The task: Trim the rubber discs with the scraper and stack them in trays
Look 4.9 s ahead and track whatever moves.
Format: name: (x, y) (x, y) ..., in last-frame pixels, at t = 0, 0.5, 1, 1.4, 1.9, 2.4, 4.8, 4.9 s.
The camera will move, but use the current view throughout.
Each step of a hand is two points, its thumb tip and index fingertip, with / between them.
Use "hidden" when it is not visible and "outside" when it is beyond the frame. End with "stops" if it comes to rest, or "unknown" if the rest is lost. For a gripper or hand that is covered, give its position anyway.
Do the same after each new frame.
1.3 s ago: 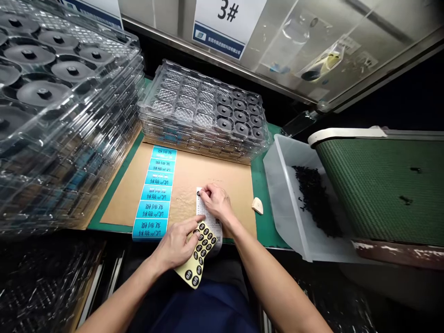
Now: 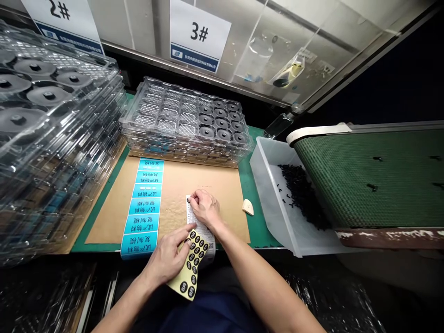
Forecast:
yellow sheet of round black stickers: (190, 264) (192, 267) (196, 246) (190, 235) (189, 226) (188, 224) (196, 240) (200, 257)
white printed label strip: (201, 226) (196, 225) (199, 216) (209, 220) stops
round black sticker: (189, 199) (188, 199) (191, 192) (198, 199) stops
round black sticker: hidden hidden hidden hidden (197, 245) (196, 245) (214, 222) (212, 217)
left hand: (189, 241)/(198, 235) (190, 243)/(197, 244) (191, 232)/(191, 237) (187, 224)/(184, 221) (192, 226)/(188, 220) (192, 225)/(185, 221) (192, 237)/(192, 232) (195, 248)/(197, 239)
right hand: (191, 198)/(191, 201) (192, 196)/(193, 190) (193, 190)/(192, 185) (203, 227)/(205, 226) (201, 236)/(197, 232) (197, 242)/(194, 242) (214, 221)/(211, 223) (213, 215)/(211, 217)

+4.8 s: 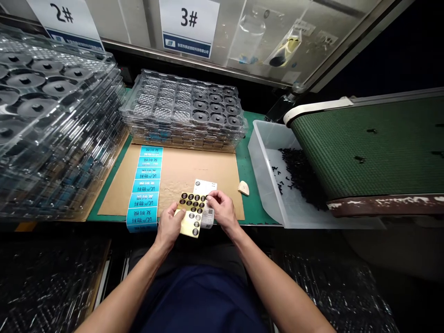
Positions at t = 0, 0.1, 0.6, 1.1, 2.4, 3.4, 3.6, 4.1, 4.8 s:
yellow sheet of round black stickers: (191, 214) (195, 227) (199, 227) (198, 224) (201, 232) (191, 206) (189, 206) stops
white printed label strip: (206, 203) (206, 203) (204, 210) (201, 202) (203, 204) (204, 188) stops
round black sticker: (207, 198) (206, 194) (195, 191) (198, 187) (195, 189) (195, 173) stops
left hand: (188, 211)/(188, 207) (190, 219)/(192, 213) (191, 229)/(197, 228) (184, 225)/(193, 221) (191, 230)/(198, 231) (185, 203)/(186, 204) stops
right hand: (208, 197)/(206, 200) (207, 193)/(206, 196) (197, 189)/(198, 192) (199, 185)/(199, 189) (195, 187)/(196, 188) (197, 172)/(198, 169) (204, 192)/(206, 195) (202, 212)/(199, 210) (204, 215)/(199, 218)

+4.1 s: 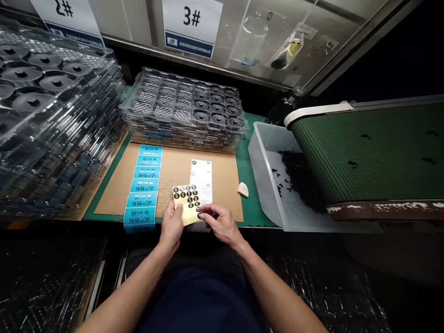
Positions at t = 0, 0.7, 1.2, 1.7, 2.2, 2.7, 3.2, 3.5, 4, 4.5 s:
yellow sheet of round black stickers: (187, 203) (187, 203) (196, 218) (197, 219) (196, 219) (195, 218) (192, 209) stops
round black sticker: (200, 216) (199, 212) (204, 187) (192, 187) (191, 186) (191, 185) (189, 169) stops
left hand: (185, 202)/(184, 201) (185, 202)/(184, 201) (191, 211)/(191, 216) (189, 213)/(190, 222) (188, 212)/(189, 221) (188, 212)/(189, 221) (186, 205)/(188, 209) (187, 204)/(188, 204) stops
right hand: (201, 213)/(198, 211) (202, 216)/(197, 219) (206, 186)/(206, 188) (194, 185)/(194, 188) (193, 184)/(193, 187) (194, 182)/(196, 178) (204, 180)/(204, 183) (201, 216)/(201, 215) (203, 218)/(199, 217) (207, 215)/(205, 218)

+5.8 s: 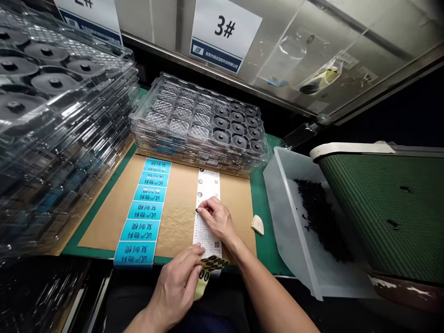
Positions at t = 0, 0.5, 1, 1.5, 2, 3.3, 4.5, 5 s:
yellow sheet of round black stickers: (209, 271) (206, 269) (206, 270) (207, 263) (199, 248) (198, 249) (205, 277) (205, 288)
white printed label strip: (206, 222) (205, 221) (205, 221) (205, 219) (215, 223) (215, 223) (215, 223) (208, 217)
round black sticker: hidden hidden hidden hidden (218, 273) (221, 277) (243, 264) (196, 242)
left hand: (196, 266)/(204, 267) (195, 264)/(204, 264) (195, 263)/(205, 262) (197, 257)/(200, 258) (194, 242)/(192, 239) (203, 249)/(198, 240) (204, 266)/(205, 258) (198, 282)/(208, 284)
right hand: (201, 209)/(200, 212) (200, 209)/(200, 213) (201, 205)/(201, 205) (205, 202)/(206, 204) (212, 256)/(212, 254) (212, 255)/(207, 253) (233, 242)/(231, 242) (201, 229)/(200, 232)

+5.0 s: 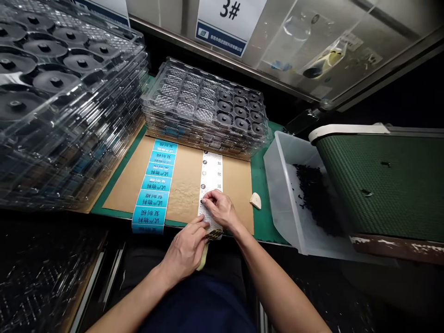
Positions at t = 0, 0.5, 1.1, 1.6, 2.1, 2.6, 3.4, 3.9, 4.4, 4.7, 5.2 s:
yellow sheet of round black stickers: (209, 242) (208, 241) (207, 242) (204, 228) (200, 214) (199, 212) (214, 238) (215, 232) stops
round black sticker: (202, 201) (198, 199) (200, 199) (203, 187) (206, 187) stops
round black sticker: hidden hidden hidden hidden (204, 218) (203, 216) (222, 204) (205, 193) (200, 196) stops
left hand: (203, 238)/(211, 239) (202, 237)/(211, 238) (202, 237)/(211, 238) (202, 219)/(204, 222) (203, 211)/(201, 209) (204, 211)/(201, 211) (207, 238)/(212, 240) (206, 230)/(213, 232) stops
right hand: (205, 199)/(204, 202) (203, 197)/(203, 201) (206, 195)/(209, 196) (205, 184)/(210, 187) (208, 220)/(207, 216) (209, 219)/(204, 220) (227, 206)/(223, 208) (208, 192)/(207, 195) (202, 194)/(202, 197) (201, 195)/(202, 198) (203, 194)/(206, 192)

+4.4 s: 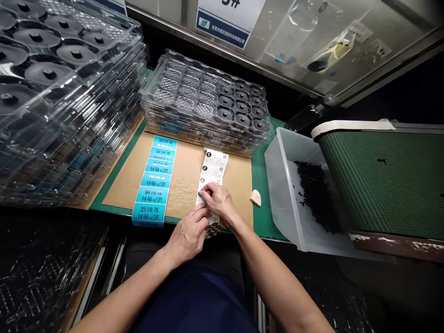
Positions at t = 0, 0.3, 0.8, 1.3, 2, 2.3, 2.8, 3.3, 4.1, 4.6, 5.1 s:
yellow sheet of round black stickers: (214, 228) (214, 228) (214, 229) (197, 204) (196, 207) (195, 210) (195, 210) (210, 221) (202, 251) stops
round black sticker: (200, 192) (200, 192) (200, 193) (200, 189) (200, 183) stops
round black sticker: hidden hidden hidden hidden (207, 207) (203, 207) (202, 208) (218, 194) (199, 200) stops
left hand: (204, 226)/(213, 228) (203, 227)/(212, 231) (206, 228)/(215, 231) (196, 199)/(198, 200) (201, 202)/(202, 205) (201, 202)/(201, 206) (201, 201)/(200, 207) (210, 222)/(210, 229) (199, 241)/(207, 241) stops
right hand: (202, 191)/(202, 194) (201, 192)/(202, 195) (203, 191)/(206, 189) (221, 182)/(219, 185) (208, 207)/(204, 203) (205, 208)/(201, 208) (205, 211)/(201, 213) (221, 194)/(219, 199) (202, 198)/(202, 202) stops

